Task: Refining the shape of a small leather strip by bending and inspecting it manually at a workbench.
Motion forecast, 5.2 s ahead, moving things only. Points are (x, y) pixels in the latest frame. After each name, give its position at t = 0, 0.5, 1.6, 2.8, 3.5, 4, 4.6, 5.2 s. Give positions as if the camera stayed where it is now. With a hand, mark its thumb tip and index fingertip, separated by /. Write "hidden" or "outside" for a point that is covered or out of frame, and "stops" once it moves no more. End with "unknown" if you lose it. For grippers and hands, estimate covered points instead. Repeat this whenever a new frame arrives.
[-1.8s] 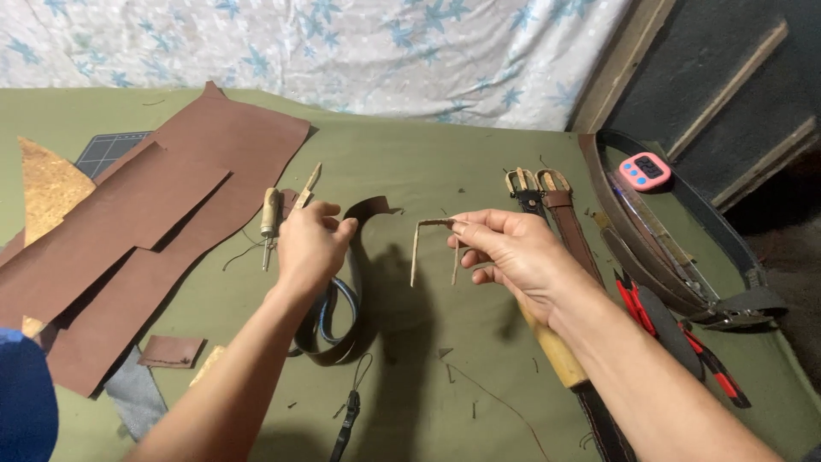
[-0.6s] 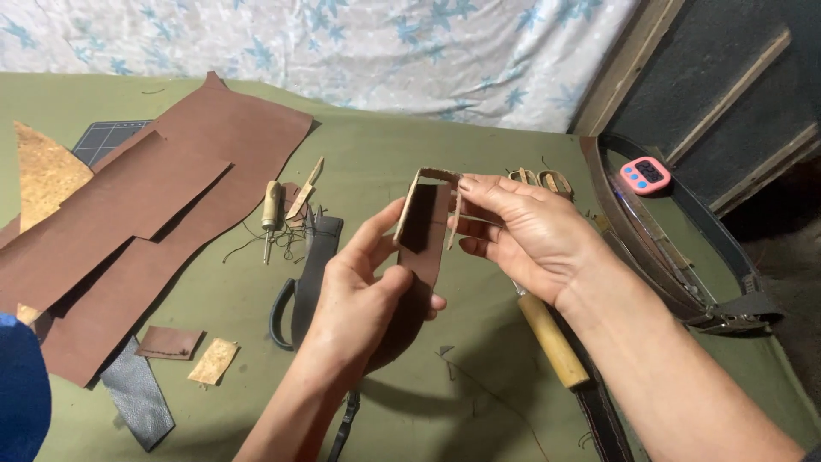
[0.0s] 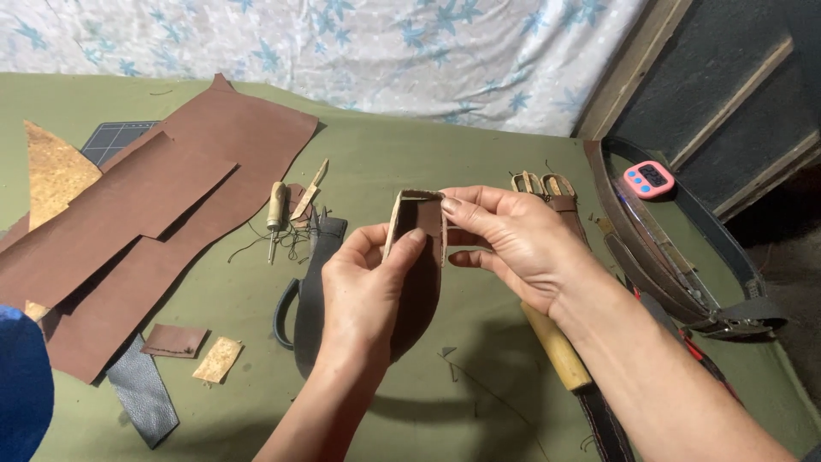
small tan leather strip: (421, 195) (427, 190) (429, 185) (427, 184) (427, 172) (433, 179) (429, 179) (426, 182)
brown leather strap with dark backing: (413, 308) (415, 294) (414, 290) (414, 287) (414, 275) (420, 283) stops
left hand: (422, 234)/(410, 233) (433, 232)/(423, 225) (439, 228)/(431, 217) (427, 217)/(404, 205) (425, 208)/(401, 192) (407, 218)/(413, 196) (408, 233)/(398, 202) (407, 235)/(399, 204)
right hand: (441, 203)/(435, 202) (449, 198)/(439, 197) (455, 194)/(442, 187) (439, 203)/(434, 189) (430, 195)/(427, 170) (438, 197)/(434, 179) (441, 200)/(439, 175) (436, 202)/(431, 181)

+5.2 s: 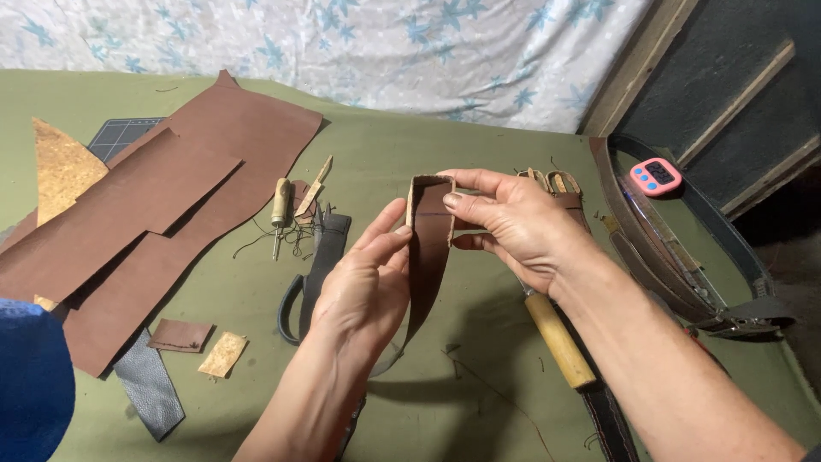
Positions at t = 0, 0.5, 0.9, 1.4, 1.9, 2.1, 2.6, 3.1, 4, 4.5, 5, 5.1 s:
small tan leather strip: (431, 180) (433, 184) (433, 186) (437, 185) (445, 191) (444, 193) (448, 195) (446, 198) (445, 198) (431, 185) (434, 170) (434, 171)
left hand: (412, 233)/(404, 202) (415, 237)/(412, 209) (412, 237)/(410, 214) (415, 231)/(416, 216) (425, 236)/(419, 224) (421, 235)/(416, 228) (434, 238)/(424, 230) (437, 243)/(425, 235) (439, 242)/(424, 232) (424, 232)/(412, 223) (421, 216)/(409, 206) (421, 217)/(409, 206)
right hand: (441, 199)/(436, 178) (441, 205)/(440, 182) (440, 208)/(439, 184) (440, 214)/(442, 185) (438, 222)/(445, 192) (438, 224)/(443, 193) (439, 230)/(444, 198) (439, 228)/(444, 200) (437, 225)/(457, 195) (440, 200)/(446, 186) (449, 196)/(451, 176) (448, 196)/(451, 175)

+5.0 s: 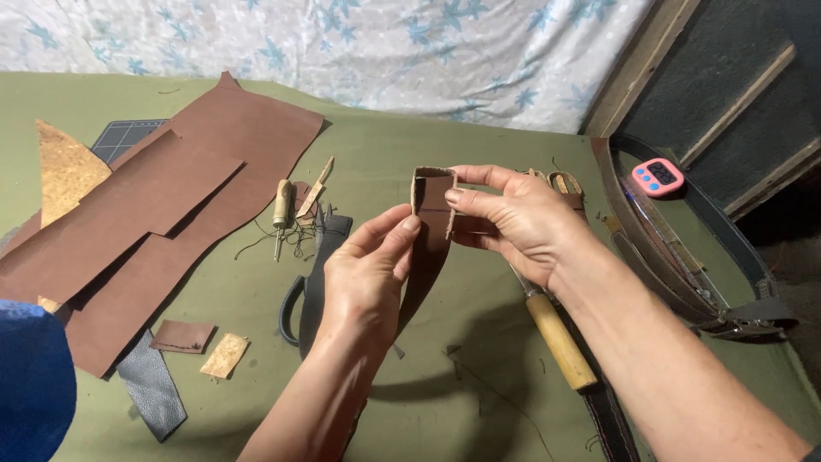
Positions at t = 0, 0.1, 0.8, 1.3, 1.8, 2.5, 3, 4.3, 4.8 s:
left hand: (421, 217)/(409, 208) (421, 218)/(409, 208) (424, 215)/(410, 206) (425, 219)/(405, 211) (435, 234)/(416, 217) (423, 244)/(407, 225) (424, 241)/(409, 222) stops
right hand: (448, 197)/(450, 178) (447, 197)/(451, 177) (450, 194)/(447, 175) (452, 202)/(450, 181) (450, 205)/(453, 186) (445, 210)/(448, 185) (446, 214)/(449, 187) (447, 204)/(444, 187) (446, 205)/(443, 190)

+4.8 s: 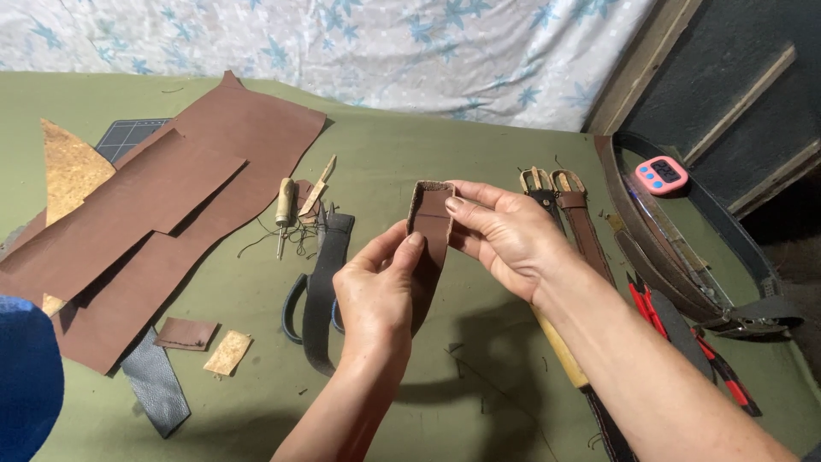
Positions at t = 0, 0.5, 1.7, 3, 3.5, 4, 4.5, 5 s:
small tan leather strip: (434, 186) (439, 184) (473, 303) (413, 200) (415, 203) (408, 220) (423, 226) (431, 231)
brown leather strap with dark backing: (423, 287) (420, 287) (363, 232) (430, 177) stops
left hand: (426, 235)/(413, 221) (422, 241)/(404, 223) (391, 105)/(385, 101) (400, 195)/(399, 163) (411, 207)/(395, 170) (419, 231)/(398, 204) (433, 253)/(414, 208) (451, 261)/(420, 235)
right hand: (448, 203)/(445, 188) (455, 201)/(454, 184) (488, 309)/(491, 292) (458, 176)/(421, 188) (423, 220)/(427, 227) (424, 237)/(420, 251) (452, 191)/(431, 212) (424, 212)/(423, 203)

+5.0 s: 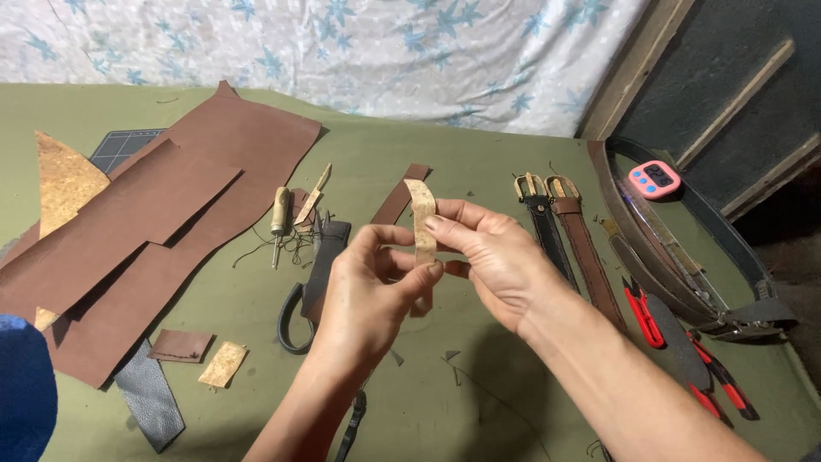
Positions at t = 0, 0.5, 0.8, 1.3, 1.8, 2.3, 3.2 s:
small tan leather strip: (425, 237) (429, 233) (422, 236) (425, 268) (425, 263) (413, 261) (413, 270)
left hand: (445, 268)/(414, 242) (441, 237)/(439, 238) (437, 248)/(437, 248) (433, 280)/(431, 281) (429, 269)/(424, 257) (410, 271)/(414, 256) (398, 294)/(403, 277)
right hand: (418, 219)/(417, 210) (424, 210)/(426, 204) (417, 213)/(417, 207) (438, 243)/(439, 242) (474, 337)/(475, 322) (474, 337)/(475, 321) (527, 190)/(526, 189)

